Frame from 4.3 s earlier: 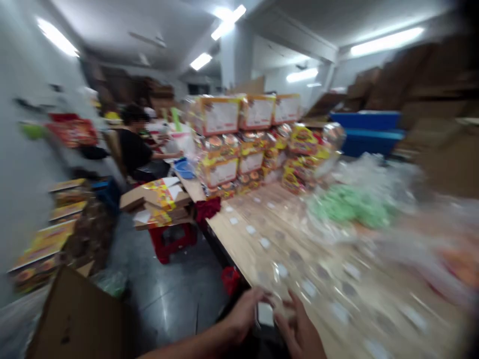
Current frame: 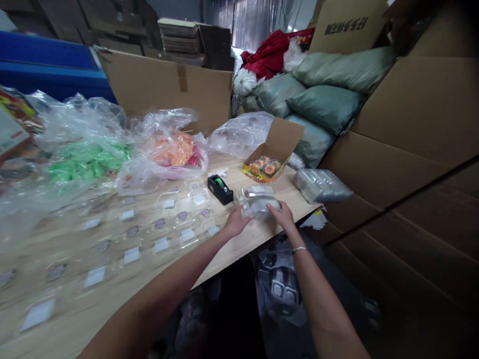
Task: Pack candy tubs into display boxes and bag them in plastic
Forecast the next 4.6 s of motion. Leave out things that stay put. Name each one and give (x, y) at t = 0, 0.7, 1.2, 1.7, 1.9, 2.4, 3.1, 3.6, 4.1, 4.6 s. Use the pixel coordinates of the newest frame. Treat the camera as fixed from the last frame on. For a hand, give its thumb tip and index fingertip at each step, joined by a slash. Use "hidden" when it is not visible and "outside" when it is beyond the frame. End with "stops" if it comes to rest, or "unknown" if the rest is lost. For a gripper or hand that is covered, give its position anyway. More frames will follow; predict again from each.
clear plastic clamshell: hidden (240, 220) (132, 307) (104, 293) (55, 270) (30, 233) outside outside hidden hidden
left hand: (251, 216)/(246, 207) (236, 232)/(235, 224) (154, 299)/(135, 285) outside/(4, 336) outside outside outside outside outside outside
right hand: (267, 206)/(273, 204) (247, 229)/(250, 226) (145, 334)/(141, 307) (125, 285)/(114, 281) (81, 257)/(80, 255) (53, 231)/(46, 233) outside outside outside unknown

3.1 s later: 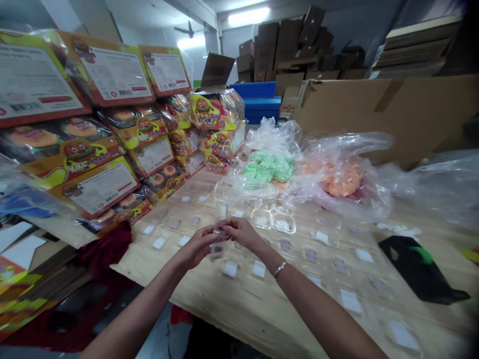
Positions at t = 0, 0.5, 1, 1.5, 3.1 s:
clear plastic clamshell: (219, 235) (214, 234) (189, 222) (214, 198) (215, 185)
clear plastic clamshell: hidden hidden (231, 200) hidden (255, 193)
left hand: (221, 235)/(227, 228) (216, 230)/(222, 229) (196, 215)/(185, 210) (222, 202)/(213, 195) (220, 190)/(218, 185)
right hand: (219, 225)/(221, 231) (216, 241)/(216, 227) (231, 200)/(232, 198) unknown

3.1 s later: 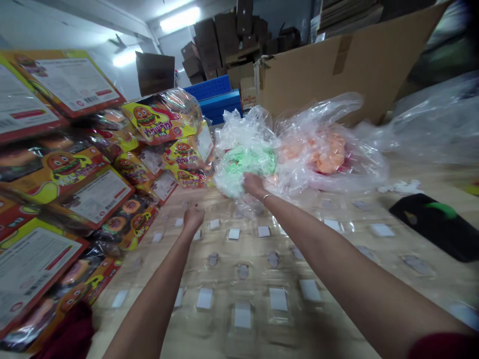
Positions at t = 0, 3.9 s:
left hand: (202, 212)/(198, 205) outside
right hand: (247, 181)/(244, 181) outside

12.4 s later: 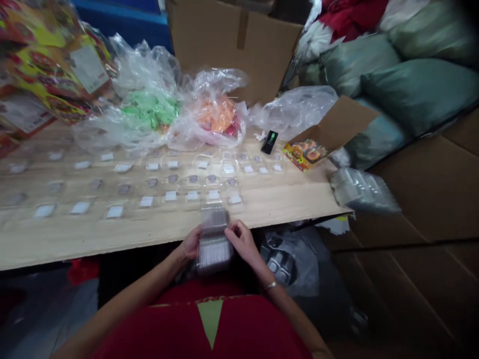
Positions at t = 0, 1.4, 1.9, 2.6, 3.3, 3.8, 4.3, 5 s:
stack of clear plastic clamshells: (214, 239) (186, 255) (196, 243) (191, 255) (201, 264) (200, 262) (199, 259) (191, 254)
clear plastic clamshell: hidden (231, 237) (262, 196) stops
clear plastic clamshell: hidden hidden hidden hidden hidden (229, 254) (232, 249) (280, 198)
left hand: (212, 228)/(223, 231) (195, 239)/(204, 233) (199, 230)/(209, 219) (193, 243)/(208, 235) (194, 252)/(205, 252) unknown
right hand: (226, 230)/(231, 233) (241, 221)/(240, 207) (262, 220)/(259, 219) (204, 264)/(202, 252) (221, 274)/(214, 261) (233, 267)/(237, 240) (235, 250)/(240, 228) (280, 194)/(282, 187)

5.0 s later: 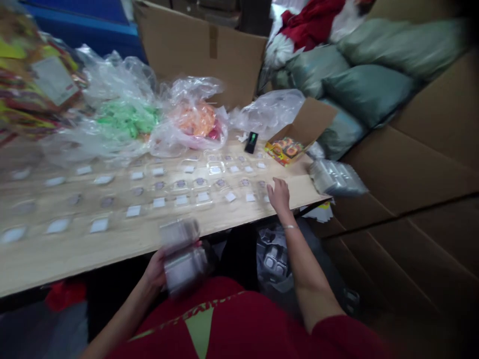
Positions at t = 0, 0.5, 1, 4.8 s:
stack of clear plastic clamshells: (183, 255) (193, 246) (159, 241) hidden
clear plastic clamshell: hidden (219, 235) (238, 212) hidden
left hand: (175, 247)/(193, 243) (193, 237)/(210, 232) (153, 236)/(166, 230) unknown
right hand: (264, 189)/(266, 182) (226, 237)/(225, 227) (247, 213)/(242, 213) unknown

